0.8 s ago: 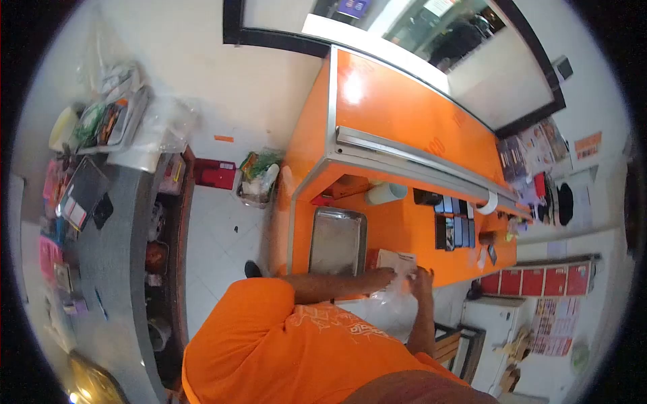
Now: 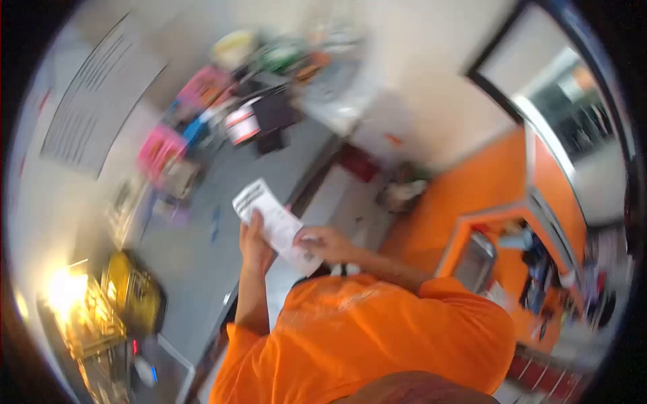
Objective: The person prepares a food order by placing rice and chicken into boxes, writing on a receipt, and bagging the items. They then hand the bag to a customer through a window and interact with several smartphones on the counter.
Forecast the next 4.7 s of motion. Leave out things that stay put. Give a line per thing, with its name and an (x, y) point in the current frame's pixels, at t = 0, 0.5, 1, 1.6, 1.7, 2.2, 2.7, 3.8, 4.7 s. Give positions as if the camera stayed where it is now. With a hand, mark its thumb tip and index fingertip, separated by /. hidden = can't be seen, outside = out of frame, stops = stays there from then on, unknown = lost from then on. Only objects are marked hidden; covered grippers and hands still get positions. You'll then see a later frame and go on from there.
white paper receipt: (275, 226) (205, 264) (217, 260) (219, 246) (218, 253) (185, 273) (222, 231) (475, 297) (462, 286)
clear plastic bag with boxed food: (499, 298) (499, 298) (499, 298) (499, 298) (499, 298) (499, 298) (499, 298) (499, 298) (479, 300)
left hand: (255, 210)/(260, 201) (178, 256)/(178, 251) (181, 251)/(186, 249) (182, 253)/(185, 249) (186, 262)/(189, 257) (148, 275)/(152, 264) (189, 259)/(200, 244) (515, 291)/(511, 288) (498, 298)/(503, 285)
right hand: (303, 251)/(298, 245) (204, 212)/(207, 212) (179, 217)/(185, 219) (160, 236)/(162, 232) (152, 230)/(155, 226) (187, 214)/(189, 217) (228, 264)/(236, 271) (484, 337)/(477, 339) (482, 323)/(478, 317)

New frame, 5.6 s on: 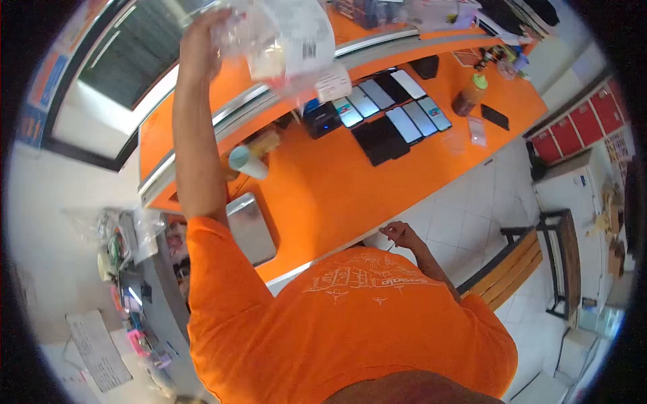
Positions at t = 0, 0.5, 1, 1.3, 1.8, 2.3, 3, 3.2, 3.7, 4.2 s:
white paper receipt: (306, 35) (321, 21) (327, 22) stops
clear plastic bag with boxed food: (278, 48) (319, 26) stops
small clear plastic pouch: (454, 141) (454, 141) (454, 141) (454, 141) (454, 141) (454, 141) (454, 141) (454, 141) (466, 151) (465, 123)
left hand: (221, 11)/(232, 7) outside (400, 172)/(365, 156) (402, 155)/(365, 147) (394, 125)/(366, 116) (391, 109)/(367, 104) (382, 155)/(349, 152) (396, 165)/(360, 151) (395, 166)/(370, 159) (405, 172)/(385, 165)
right hand: (381, 230)/(386, 236) (426, 191)/(428, 190) (441, 142)/(444, 111) (435, 132)/(436, 106) (427, 88)/(425, 86) (418, 93)/(415, 91) (447, 124)/(444, 109) (447, 125)/(446, 113) (462, 149)/(463, 139) (463, 127)/(465, 120)

